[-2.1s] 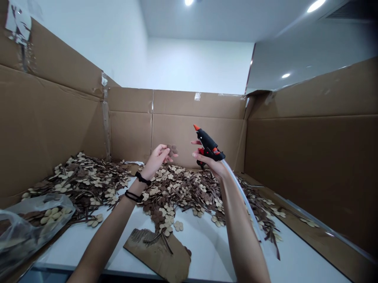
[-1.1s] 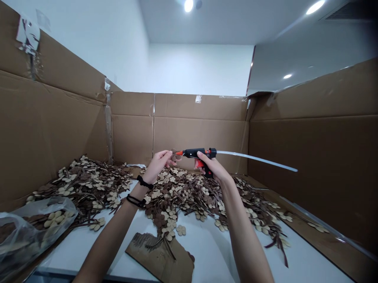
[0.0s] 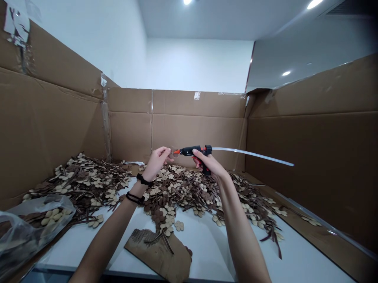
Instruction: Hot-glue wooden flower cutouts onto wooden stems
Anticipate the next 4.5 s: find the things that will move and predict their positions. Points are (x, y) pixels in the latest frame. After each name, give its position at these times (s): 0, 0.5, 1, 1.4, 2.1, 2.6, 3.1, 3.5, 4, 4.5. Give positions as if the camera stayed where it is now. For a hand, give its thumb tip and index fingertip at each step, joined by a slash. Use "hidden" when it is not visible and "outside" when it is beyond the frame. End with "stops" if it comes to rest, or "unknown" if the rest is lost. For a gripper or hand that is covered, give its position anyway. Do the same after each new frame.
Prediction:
black and orange hot glue gun: (195, 152) (200, 145) (199, 147) (205, 144) (204, 143) (205, 143) (214, 144) (204, 144) (197, 145) (193, 146)
wooden flower with stem: (173, 153) (176, 156) (185, 161) (188, 158) (186, 157) (186, 157) (191, 149) (183, 151) (178, 152) (177, 152)
wooden flower cutout: hidden hidden hidden hidden hidden (171, 175) (180, 156) (180, 151) (177, 152) (176, 152)
left hand: (172, 149)/(173, 154) (174, 152)/(174, 160) (183, 159)/(180, 167) (175, 163)/(176, 169) (166, 189)/(163, 187) (171, 175)/(171, 178) (179, 156)/(177, 155) (180, 155)/(177, 156) (177, 154)/(174, 156) (178, 154)/(179, 155)
right hand: (193, 150)/(198, 163) (188, 153)/(190, 153) (188, 157)/(193, 155) (192, 154)/(197, 151) (191, 153)/(197, 150) (192, 152)/(198, 150) (197, 147)/(202, 148) (189, 149)/(193, 149) (183, 151)/(188, 148) (180, 154)/(185, 149)

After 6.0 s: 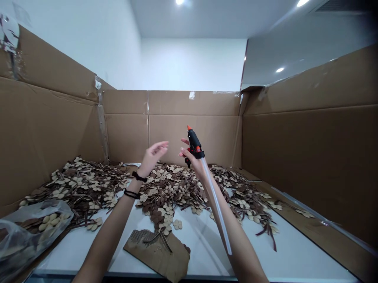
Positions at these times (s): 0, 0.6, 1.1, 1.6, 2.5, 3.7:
black and orange hot glue gun: (194, 142) (187, 145) (203, 140) (220, 137) (194, 144) (192, 150)
wooden flower with stem: hidden hidden hidden hidden (176, 154) (170, 147)
left hand: (164, 149)/(164, 142) (176, 156)/(176, 156) (145, 139)/(150, 147) unknown
right hand: (182, 148)/(182, 139) (176, 150)/(176, 142) (191, 144)/(191, 139) (205, 142)/(207, 138) (191, 145)/(191, 153) (192, 147)/(193, 160)

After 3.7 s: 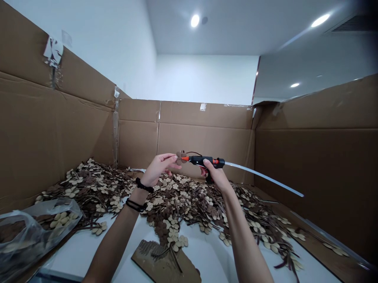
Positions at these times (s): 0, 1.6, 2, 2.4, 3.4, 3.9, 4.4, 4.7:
wooden flower with stem: (181, 157) (187, 170) (188, 169) (186, 166) (185, 160) (185, 162) (187, 163) (182, 162)
wooden flower cutout: hidden hidden hidden (175, 160) (183, 159) (184, 161) (186, 162) (181, 161)
left hand: (179, 156)/(180, 158) (177, 170)/(178, 173) unknown
right hand: (204, 158)/(204, 172) (191, 167)/(197, 165) (191, 166)/(196, 165) (192, 164)/(198, 163) (190, 160)/(194, 161) stops

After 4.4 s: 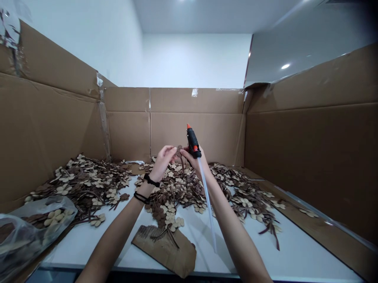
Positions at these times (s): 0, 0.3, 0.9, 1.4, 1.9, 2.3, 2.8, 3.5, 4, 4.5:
black and orange hot glue gun: (193, 141) (191, 142) (219, 135) (215, 135) (201, 142) (193, 147) (195, 148) (195, 148) (194, 147) (201, 141)
left hand: (176, 149)/(176, 150) (173, 149)/(173, 149) (155, 157)/(157, 149) (173, 185)/(171, 182) unknown
right hand: (180, 150)/(186, 147) (181, 149)/(186, 147) (204, 141)/(208, 141) (200, 139)/(206, 139) (191, 147)/(191, 145) (190, 150)/(187, 158) (200, 143)/(193, 159) (199, 142)/(196, 160) (198, 143)/(196, 160) (194, 143)/(194, 150)

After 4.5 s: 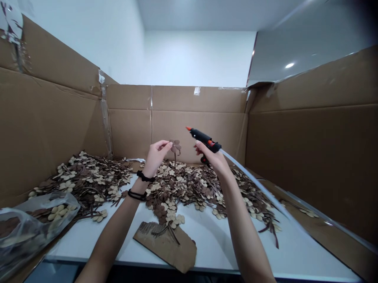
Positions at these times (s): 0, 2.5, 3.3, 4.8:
black and orange hot glue gun: (203, 139) (210, 139) (200, 140) (191, 145)
wooden flower with stem: (175, 147) (191, 152) (186, 152) (183, 154)
wooden flower cutout: hidden (168, 177) (184, 151) (182, 154)
left hand: (173, 143)/(174, 146) (175, 168)/(175, 167) (180, 152)/(175, 154) (180, 150)/(178, 153)
right hand: (196, 142)/(196, 148) (197, 148)/(202, 148) (190, 148)/(194, 149) (183, 155)/(187, 154)

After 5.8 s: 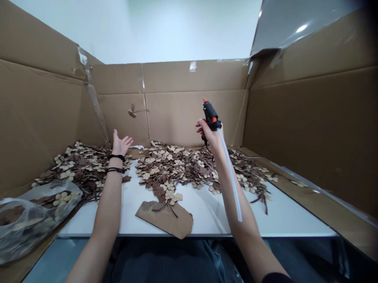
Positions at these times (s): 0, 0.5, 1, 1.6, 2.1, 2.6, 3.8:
black and orange hot glue gun: (211, 115) (215, 113) (204, 119) (190, 123) (196, 119) (189, 125) (187, 126)
wooden flower with stem: hidden hidden (179, 163) (178, 133) (176, 130) (166, 124) (164, 124)
right hand: (199, 120)/(199, 123) (203, 115)/(202, 121) (195, 119)/(196, 128) (182, 130)/(180, 129) (189, 123)/(187, 129) (191, 120)/(187, 137) (186, 121)/(191, 136)

